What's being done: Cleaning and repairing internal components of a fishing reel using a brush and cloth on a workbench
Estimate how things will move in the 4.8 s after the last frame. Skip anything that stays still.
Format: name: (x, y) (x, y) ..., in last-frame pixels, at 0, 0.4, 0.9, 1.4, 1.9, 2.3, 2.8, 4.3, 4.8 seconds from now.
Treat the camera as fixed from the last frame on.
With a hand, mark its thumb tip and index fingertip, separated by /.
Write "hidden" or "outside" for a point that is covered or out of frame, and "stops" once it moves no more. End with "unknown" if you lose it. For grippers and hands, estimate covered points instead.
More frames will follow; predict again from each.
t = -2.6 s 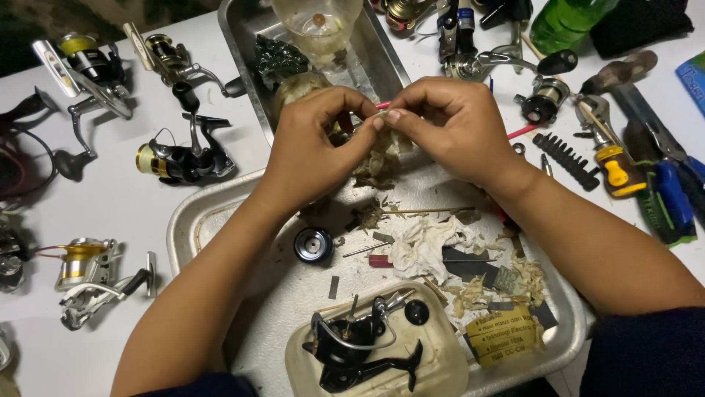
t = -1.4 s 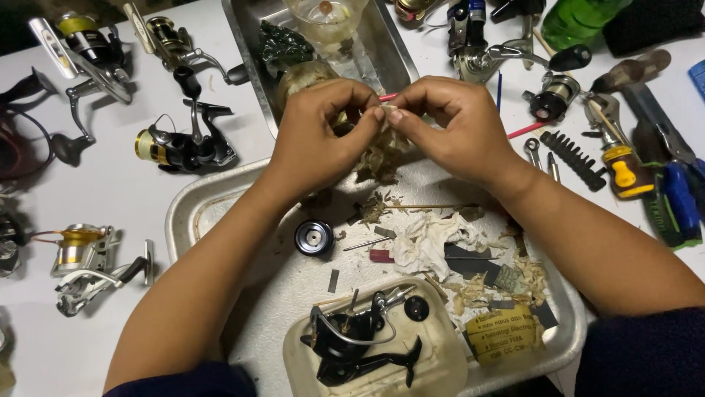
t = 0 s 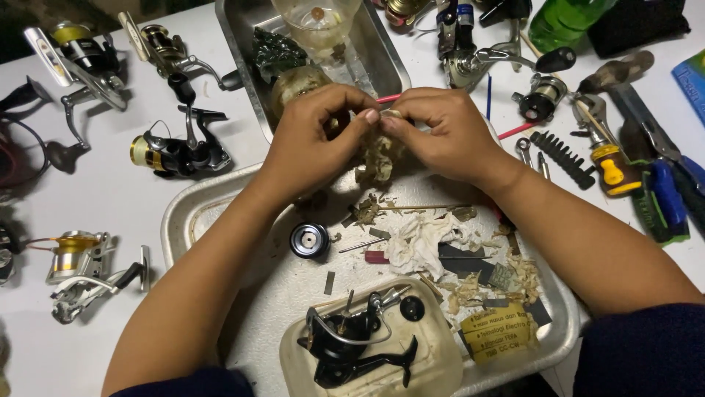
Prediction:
stained crumpled tissue cloth: (376, 154) (376, 160) (373, 138) (375, 145) (371, 137) (375, 140) (377, 154) (393, 144) (393, 142)
small brown washer: hidden hidden hidden hidden hidden hidden (409, 94) hidden (307, 241)
left hand: (373, 114)/(378, 111) (373, 121)/(372, 126) (357, 100)/(362, 101) (370, 110)/(372, 115) (372, 120)/(372, 116) (370, 110)/(376, 111) (379, 129)/(381, 134) (368, 123)/(386, 117) (379, 123)/(383, 114)
right hand: (383, 120)/(388, 139) (380, 126)/(385, 148) (392, 103)/(381, 98) (389, 128)/(378, 119) (385, 115)/(398, 102) (391, 113)/(394, 111) (415, 98)/(420, 99) (309, 241)/(290, 233) (318, 242)/(304, 233)

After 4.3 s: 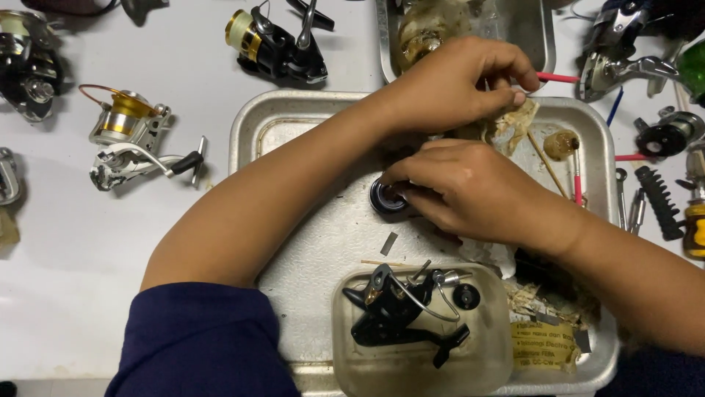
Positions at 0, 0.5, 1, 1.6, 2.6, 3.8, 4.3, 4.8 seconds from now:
stained crumpled tissue cloth: (510, 125) (509, 123) (503, 98) (501, 98) (493, 107) (508, 130) (500, 159) (500, 159)
left hand: (509, 92)/(535, 92) (520, 95)/(531, 88) (516, 70)/(527, 62) (517, 69)/(526, 59) (519, 66)/(528, 58) (547, 104)/(560, 98) outside outside
right hand: (403, 194)/(387, 179) (409, 199)/(400, 184) (430, 171)/(422, 157) (413, 160)/(424, 164) (390, 202)/(404, 198) outside/(627, 66) (599, 5)/outside (558, 48)/(547, 41)

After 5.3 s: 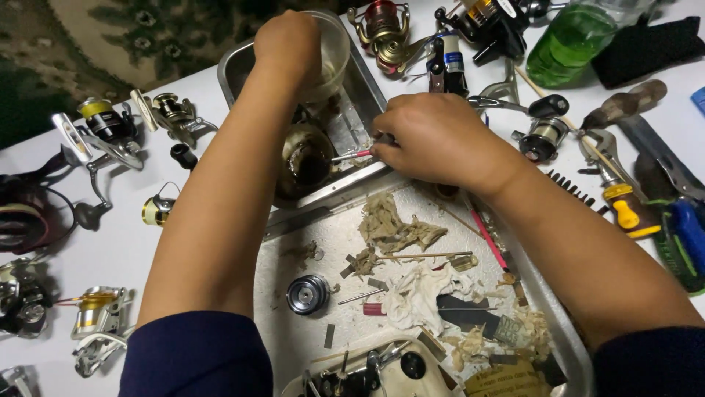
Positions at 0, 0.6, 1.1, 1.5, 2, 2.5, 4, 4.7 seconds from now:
red-handled small paintbrush: (361, 153) (368, 152) (362, 127) (324, 69) (309, 118) (319, 72) (323, 102) (312, 159)
left hand: (296, 57)/(304, 52) (304, 58)/(305, 54) (303, 71)/(286, 70) (289, 138)/(292, 119) (289, 137)/(293, 123) (280, 143)/(291, 128) (283, 145)/(295, 127) (288, 146)/(302, 130)
right hand: (378, 147)/(392, 144) (384, 148)/(394, 147) (387, 116)/(376, 109) (358, 56)/(365, 42) (336, 106)/(337, 85) (323, 57)/(325, 57) (349, 97)/(340, 87) (322, 152)/(319, 143)

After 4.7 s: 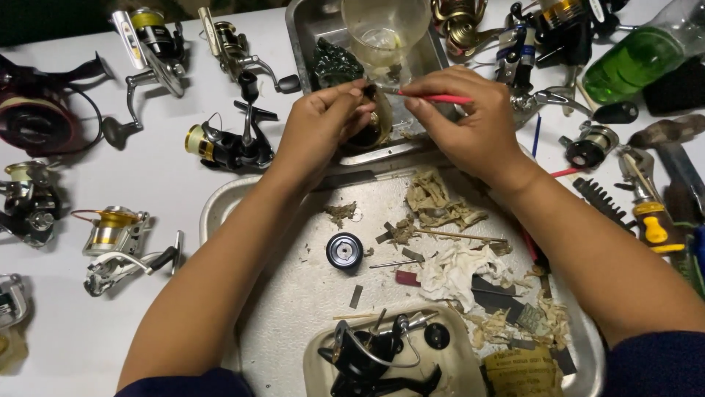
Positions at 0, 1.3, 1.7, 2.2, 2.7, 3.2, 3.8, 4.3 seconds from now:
red-handled small paintbrush: (421, 96) (421, 100) (419, 111) (419, 109) (419, 107) (421, 102) (419, 109) (421, 102)
right hand: (405, 102)/(402, 93) (406, 102)/(405, 92) (399, 116)/(399, 108) (401, 113)/(400, 106) (406, 109)/(404, 104) (409, 104)/(408, 97) (400, 112)/(399, 103) (410, 103)/(409, 100)

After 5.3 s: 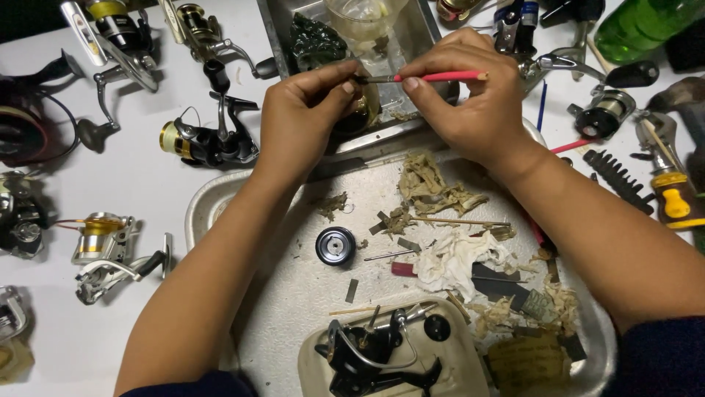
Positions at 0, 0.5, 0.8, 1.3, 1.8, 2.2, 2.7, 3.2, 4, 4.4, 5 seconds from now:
red-handled small paintbrush: (421, 77) (416, 87) (415, 88) (410, 81) (405, 92) (409, 77) (402, 88) (404, 86) stops
left hand: (352, 86)/(358, 65) (355, 88)/(352, 63) (351, 93)/(355, 64) (355, 95)/(354, 66) (338, 68)/(358, 67) stops
right hand: (404, 77)/(402, 74) (399, 88)/(396, 84) (396, 89)/(391, 88) (394, 85)/(391, 78) (386, 95)/(382, 87) (397, 79)/(396, 75) (384, 93)/(383, 83) (389, 88)/(389, 85) (385, 87)/(385, 75) (397, 83)/(395, 76) (393, 84)/(395, 80)

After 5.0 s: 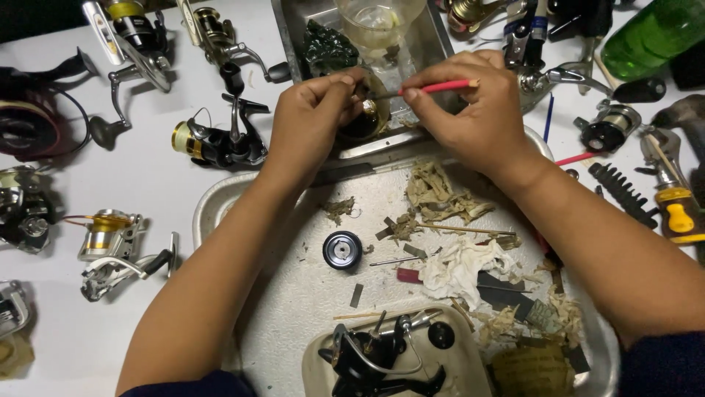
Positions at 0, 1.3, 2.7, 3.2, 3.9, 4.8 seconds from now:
right hand: (405, 92)/(407, 88) (396, 102)/(396, 90) (405, 87)/(405, 79) (402, 87)/(400, 79) (401, 97)/(399, 91) (394, 100)/(393, 93)

